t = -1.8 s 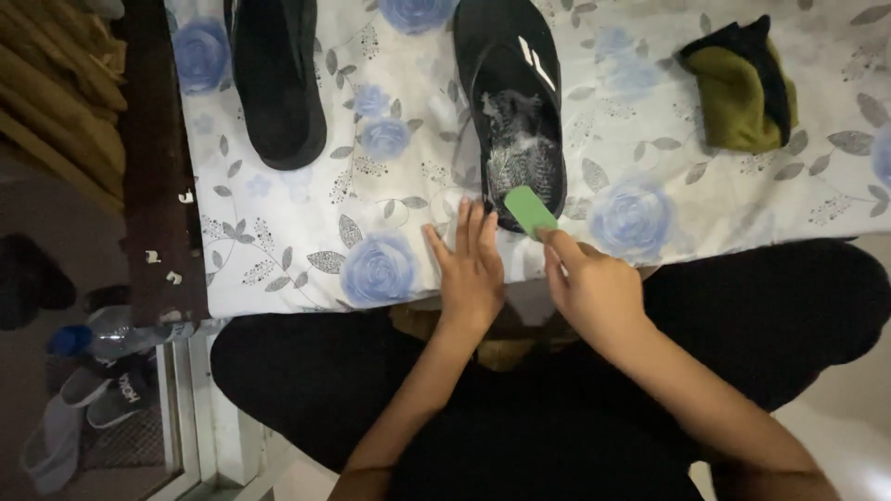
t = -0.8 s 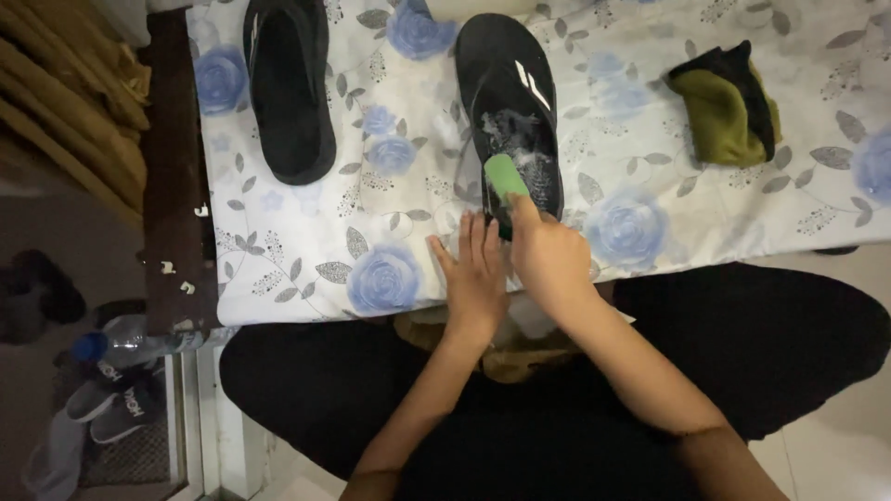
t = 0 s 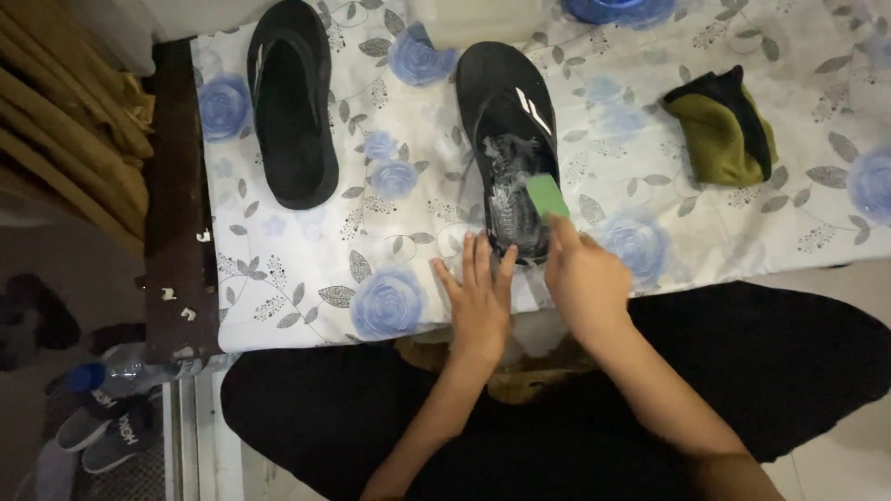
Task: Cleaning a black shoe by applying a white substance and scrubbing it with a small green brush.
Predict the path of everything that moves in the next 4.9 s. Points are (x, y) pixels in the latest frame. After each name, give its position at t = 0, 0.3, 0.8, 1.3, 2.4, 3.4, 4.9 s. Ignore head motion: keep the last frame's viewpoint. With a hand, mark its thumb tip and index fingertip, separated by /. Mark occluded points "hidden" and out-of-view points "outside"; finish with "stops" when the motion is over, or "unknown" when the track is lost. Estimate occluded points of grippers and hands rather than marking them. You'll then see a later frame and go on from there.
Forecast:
small green brush: (547, 198) (557, 234) (556, 204) (551, 206) (559, 225) (510, 189) (503, 156)
right hand: (558, 241)/(556, 222) (568, 279)/(568, 263) (570, 253)/(565, 225) (560, 257)/(558, 230) (574, 271)/(571, 253) (525, 235)/(523, 216) (516, 199)/(518, 183)

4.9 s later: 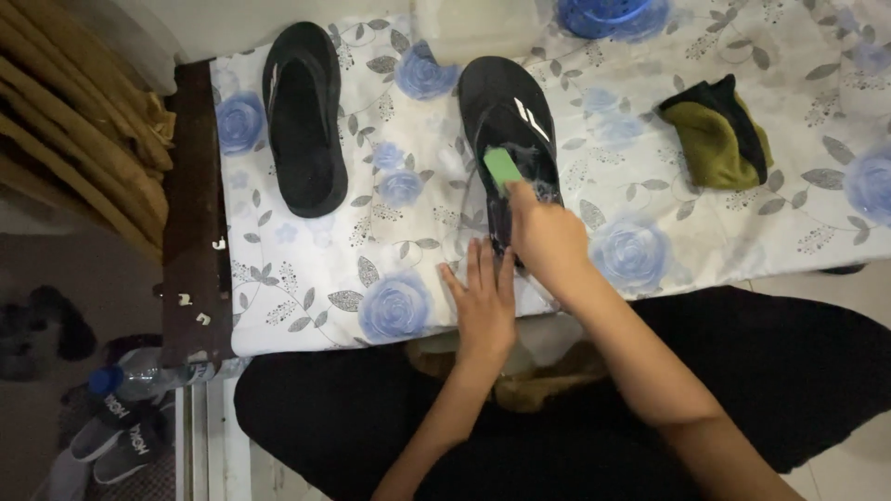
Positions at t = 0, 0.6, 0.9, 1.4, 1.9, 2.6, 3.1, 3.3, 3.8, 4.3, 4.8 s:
small green brush: (503, 170) (522, 228) (529, 187) (537, 208) (534, 221) (565, 216) (564, 211) (542, 260) (542, 236) (548, 224) (551, 223)
right hand: (516, 211)/(517, 196) (539, 277)/(537, 260) (543, 229)/(540, 206) (549, 248)/(547, 233) (547, 268)/(548, 258) (581, 257)/(579, 243) (578, 253)/(573, 235) (559, 307)/(564, 299) (558, 276)/(559, 263) (562, 265)/(561, 245) (565, 262)/(565, 250)

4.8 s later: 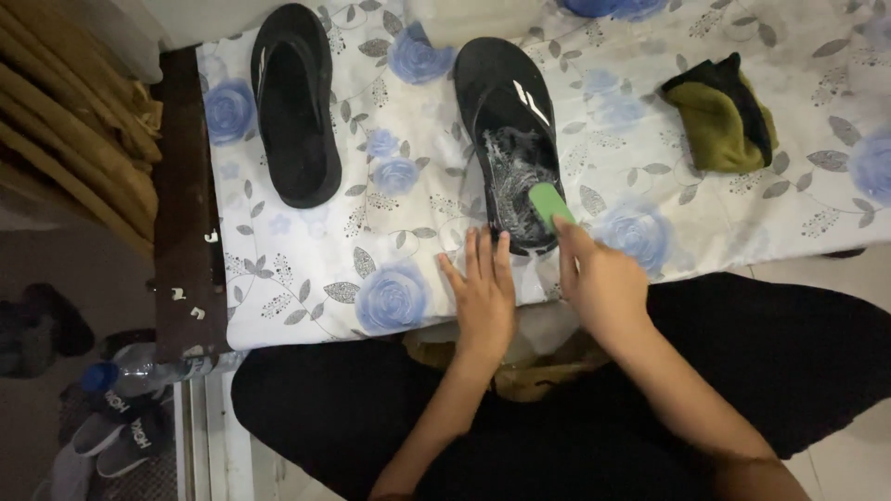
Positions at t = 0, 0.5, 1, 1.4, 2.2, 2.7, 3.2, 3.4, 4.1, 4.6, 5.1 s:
small green brush: (550, 206) (549, 199) (533, 202) (554, 195) (553, 210) (540, 189) (519, 208) (560, 219) (534, 248) (541, 228) (558, 203)
right hand: (565, 245)/(565, 234) (565, 244)/(561, 224) (549, 247)/(544, 231) (575, 235)/(569, 219) (570, 251)/(569, 239) (556, 231)/(550, 212) (537, 255)/(543, 249) (582, 263)/(576, 244) (561, 285)/(557, 274) (565, 269)/(559, 254) (578, 243)/(575, 233)

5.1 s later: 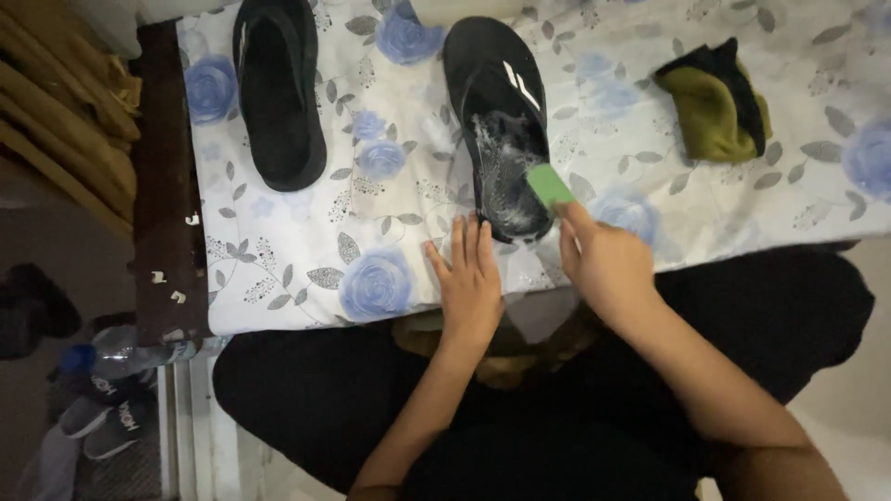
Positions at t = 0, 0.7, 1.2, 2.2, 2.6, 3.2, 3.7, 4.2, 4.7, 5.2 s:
small green brush: (550, 188) (513, 216) (545, 208) (510, 207) (555, 201) (551, 198) (535, 169) (523, 175) (508, 211) (518, 201)
left hand: (480, 266)/(485, 220) (478, 266)/(484, 216) (481, 261)/(487, 217) (472, 257)/(483, 217) (478, 264)/(485, 216) (480, 265)/(484, 214) (477, 262)/(482, 213) (478, 256)/(485, 212) (488, 282)/(482, 218) (474, 259)/(481, 210)
right hand: (570, 229)/(567, 219) (543, 253)/(537, 241) (577, 234)/(571, 225) (533, 240)/(526, 233) (583, 230)/(579, 221) (579, 225)/(582, 214) (554, 209)/(556, 197) (548, 222)/(548, 212) (531, 256)/(527, 238) (547, 241)/(550, 231)

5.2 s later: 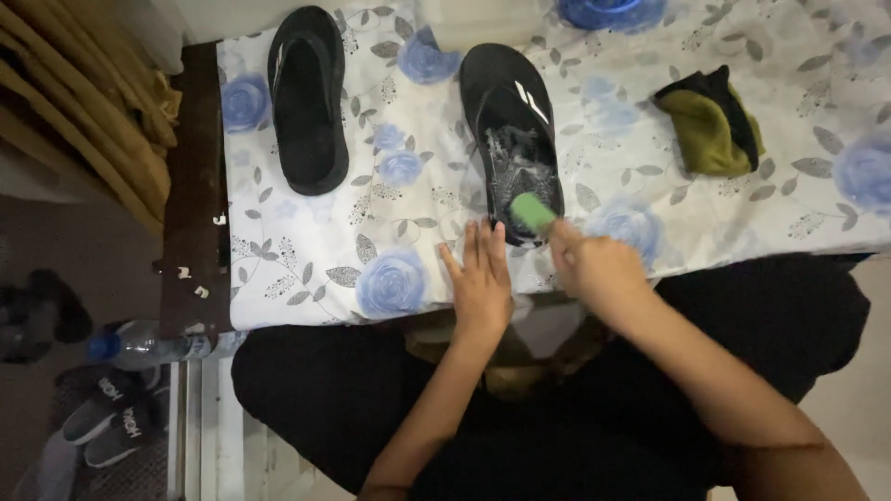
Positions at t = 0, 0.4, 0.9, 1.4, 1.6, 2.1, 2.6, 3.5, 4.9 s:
small green brush: (533, 214) (527, 223) (540, 202) (518, 206) (516, 220) (535, 240) (545, 234) (561, 195) (559, 243)
left hand: (490, 269)/(499, 220) (490, 262)/(503, 225) (490, 260)/(505, 225) (495, 261)/(507, 226) (495, 261)/(506, 224) (494, 261)/(508, 226) (494, 260)/(507, 225) (496, 264)/(510, 225) (499, 285)/(510, 229)
right hand: (561, 252)/(563, 243) (550, 256)/(551, 243) (560, 237)/(558, 230) (542, 243)/(535, 224) (543, 254)/(535, 236) (568, 269)/(562, 264) (574, 264)/(578, 264) (578, 231)/(581, 222) (580, 280)/(578, 276)

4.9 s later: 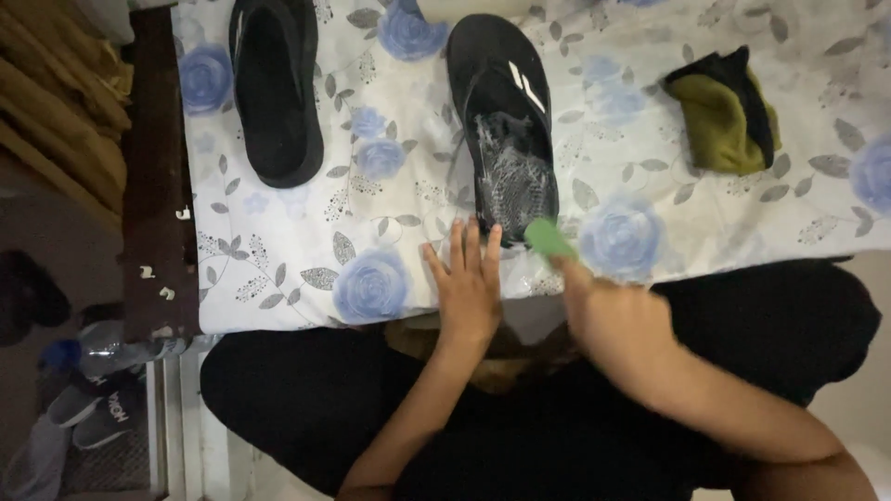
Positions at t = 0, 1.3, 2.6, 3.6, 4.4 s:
small green brush: (550, 242) (512, 186) (536, 228) (511, 194) (516, 219)
left hand: (486, 280)/(497, 222) (479, 266)/(496, 229) (485, 273)/(492, 222) (480, 256)/(494, 220) (480, 256)/(495, 220)
right hand: (572, 284)/(570, 278) (532, 237)/(523, 216) (564, 272)/(558, 254) (529, 241)/(530, 223) (542, 271)/(528, 245)

